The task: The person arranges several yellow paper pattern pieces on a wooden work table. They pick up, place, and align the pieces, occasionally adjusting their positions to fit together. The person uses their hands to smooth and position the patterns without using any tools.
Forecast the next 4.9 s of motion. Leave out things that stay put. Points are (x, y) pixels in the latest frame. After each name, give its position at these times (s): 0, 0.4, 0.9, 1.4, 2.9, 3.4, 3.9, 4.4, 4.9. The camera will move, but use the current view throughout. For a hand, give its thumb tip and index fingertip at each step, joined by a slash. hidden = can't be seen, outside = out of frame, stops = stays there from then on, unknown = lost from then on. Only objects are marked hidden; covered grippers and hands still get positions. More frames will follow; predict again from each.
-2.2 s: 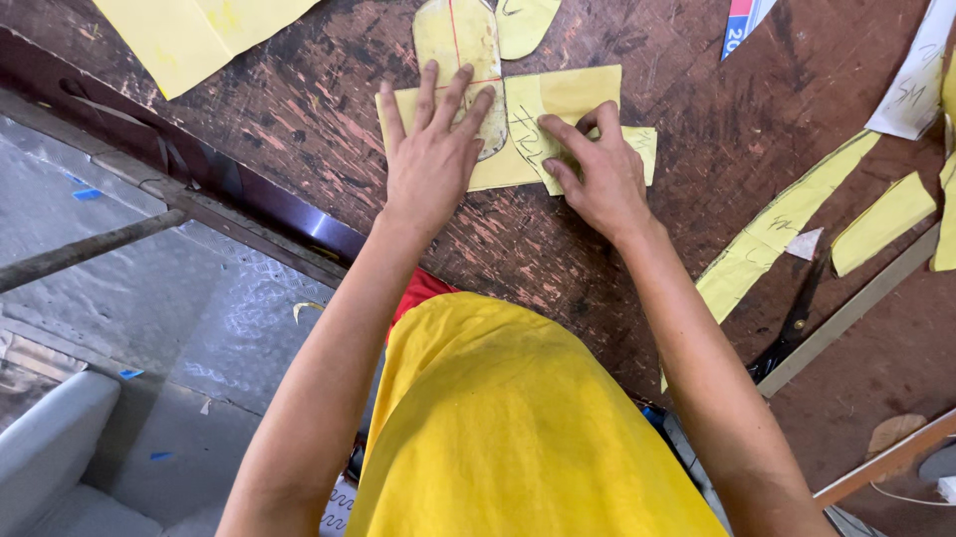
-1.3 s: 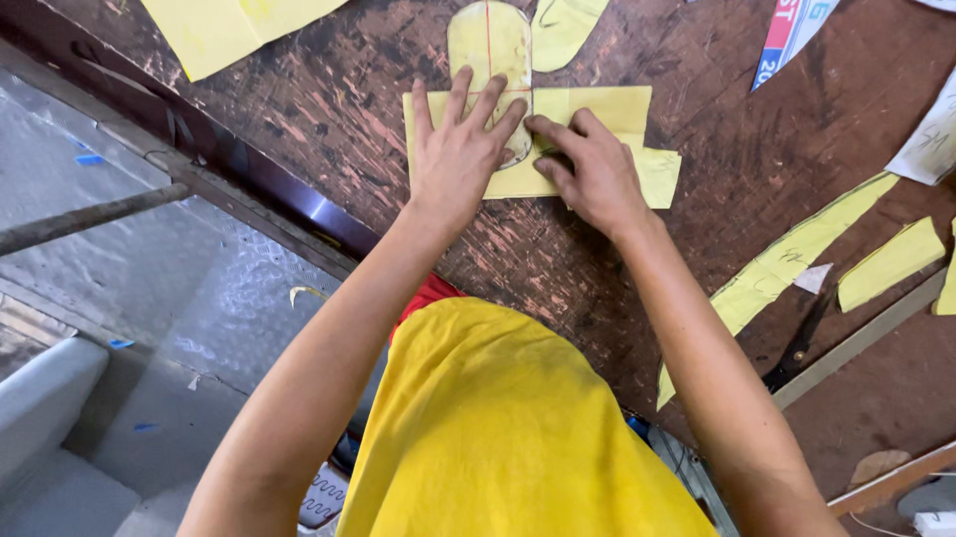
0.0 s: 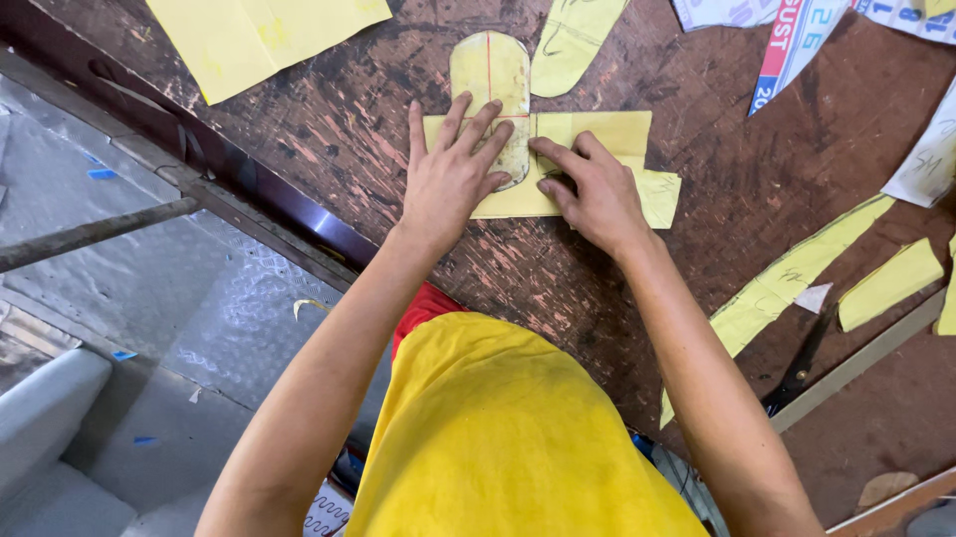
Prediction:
small yellow pattern piece with rounded corner: (572, 37) (572, 37) (572, 37) (572, 37) (597, 13) (698, 33) (651, 122) (634, 143) (635, 140)
left hand: (506, 182)/(506, 124) (504, 183)/(502, 125) (505, 180)/(502, 121) (493, 169)/(478, 116) (456, 172)/(438, 107) (454, 172)/(436, 111) (454, 174)/(436, 111) (568, 187)/(578, 142) (565, 190)/(576, 146)
right hand: (543, 187)/(536, 140) (543, 188)/(536, 141) (540, 187)/(533, 141) (530, 191)/(524, 145) (597, 14)/outside (718, 43)/(720, 35) (659, 150)/(682, 141) (652, 172)/(669, 162) (692, 152)/(721, 116)

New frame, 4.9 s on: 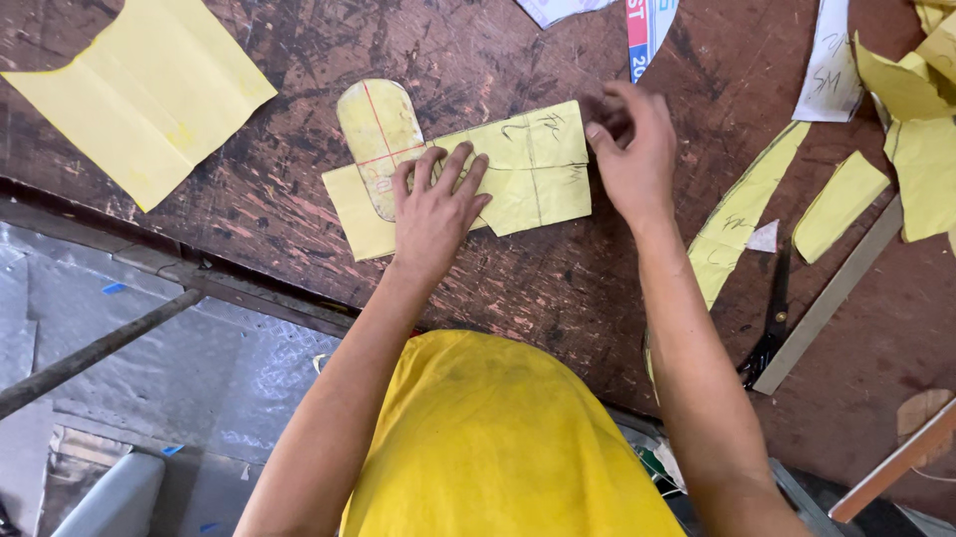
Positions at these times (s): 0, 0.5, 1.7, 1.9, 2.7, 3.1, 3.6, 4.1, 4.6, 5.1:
small yellow pattern piece with rounded corner: (532, 137) (527, 137) (577, 80) stops
left hand: (485, 200)/(480, 158) (485, 199)/(471, 156) (479, 209)/(449, 152) (479, 210)/(451, 154) (442, 211)/(436, 180) (445, 213)/(439, 182) (442, 214)/(427, 177) stops
right hand: (588, 133)/(601, 93) (560, 138)/(568, 101) (558, 148)/(556, 113) (542, 155)/(539, 118) (479, 225)/(472, 185) (481, 217)/(476, 183) (580, 172)/(608, 131) (575, 180)/(594, 149) (568, 175)/(574, 159) (579, 163)/(583, 153)

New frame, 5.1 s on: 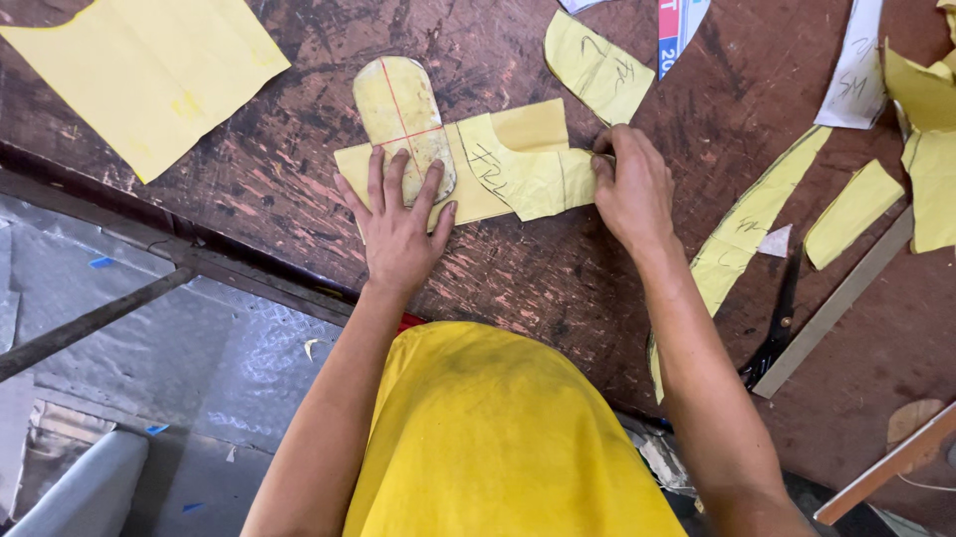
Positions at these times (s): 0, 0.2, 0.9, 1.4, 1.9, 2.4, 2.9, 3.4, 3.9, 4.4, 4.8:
left hand: (453, 206)/(439, 169) (452, 206)/(438, 170) (454, 208)/(439, 169) (434, 195)/(416, 148) (452, 197)/(431, 145) (450, 198)/(429, 147) (453, 203)/(428, 147) (450, 200)/(424, 140) (446, 197)/(418, 137) (434, 180)/(419, 136) (433, 188)/(421, 137)
right hand: (600, 159)/(605, 149) (607, 161)/(609, 150) (529, 180)/(519, 140) (510, 197)/(501, 156) (507, 199)/(497, 160) (506, 200)/(497, 161) (505, 199)/(497, 161) (505, 198)/(496, 155) stops

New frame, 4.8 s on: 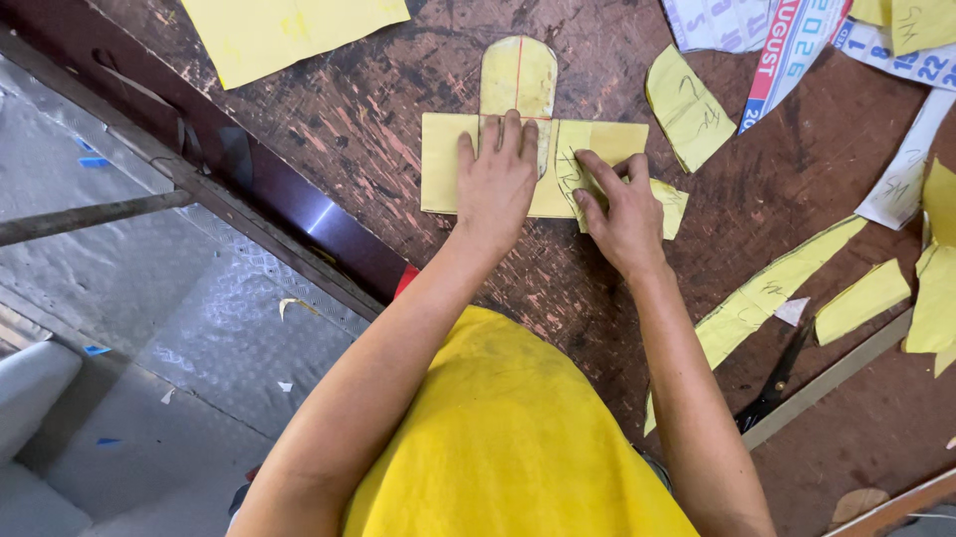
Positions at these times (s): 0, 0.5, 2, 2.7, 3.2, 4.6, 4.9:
left hand: (517, 170)/(523, 120) (515, 172)/(536, 118) (535, 179)/(548, 116) (534, 188)/(552, 122) (533, 188)/(556, 121) (539, 170)/(577, 141) (533, 170)/(576, 141)
right hand: (578, 196)/(582, 154) (580, 197)/(584, 155) (583, 200)/(588, 159) (585, 202)/(591, 160) (586, 203)/(591, 162) (651, 162)/(678, 120) (681, 162)/(731, 128)

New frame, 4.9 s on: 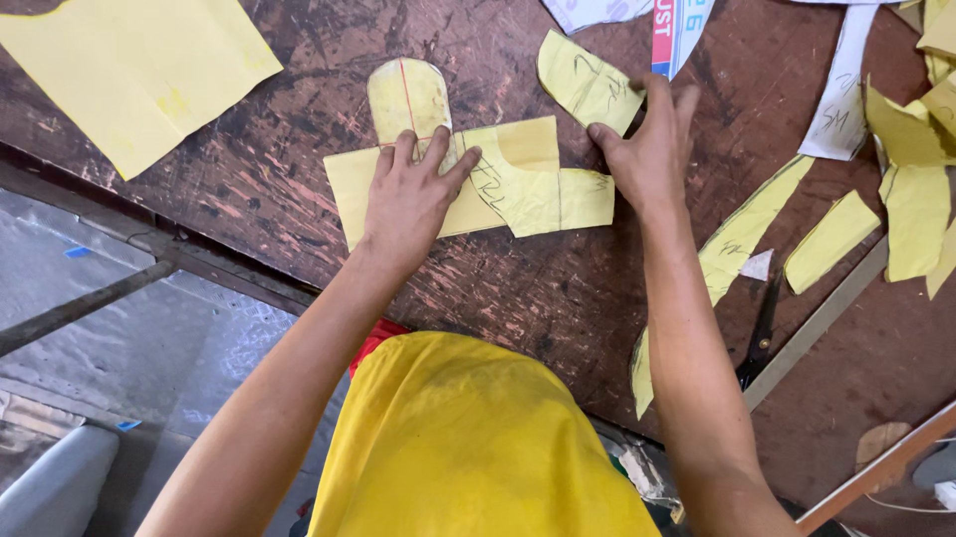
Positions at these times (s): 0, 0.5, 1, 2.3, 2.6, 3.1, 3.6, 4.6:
small yellow pattern piece with rounded corner: (590, 85) (592, 94) (560, 143) (555, 142) (555, 143) (555, 141) (556, 138) (551, 130)
left hand: (436, 186)/(472, 145) (439, 187)/(473, 144) (433, 191)/(472, 145) (439, 191)/(475, 148) (439, 191)/(475, 148) (437, 191)/(475, 147) (437, 189)/(475, 146) (434, 190)/(496, 131)
right hand: (596, 134)/(639, 86) (623, 119)/(640, 65) (593, 155)/(588, 107) (528, 169)/(514, 136) (530, 150)/(518, 115) (516, 164)/(507, 128) (532, 161)/(522, 125) (559, 187)/(560, 148)

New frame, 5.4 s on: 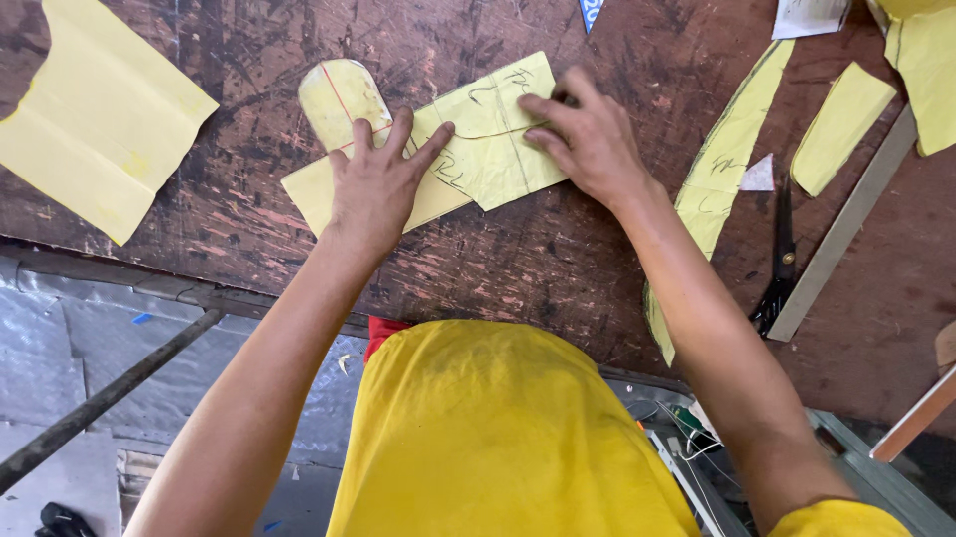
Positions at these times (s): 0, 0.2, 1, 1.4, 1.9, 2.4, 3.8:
left hand: (393, 186)/(449, 126) (392, 181)/(448, 122) (395, 183)/(447, 129) (394, 191)/(443, 124) (391, 179)/(427, 119) (398, 186)/(417, 128) (400, 194)/(444, 129)
right hand: (520, 136)/(515, 108) (540, 171)/(535, 119) (496, 174)/(493, 135) (478, 178)/(477, 135) (476, 178)/(472, 135) (473, 178)/(472, 134) (507, 158)/(504, 124)

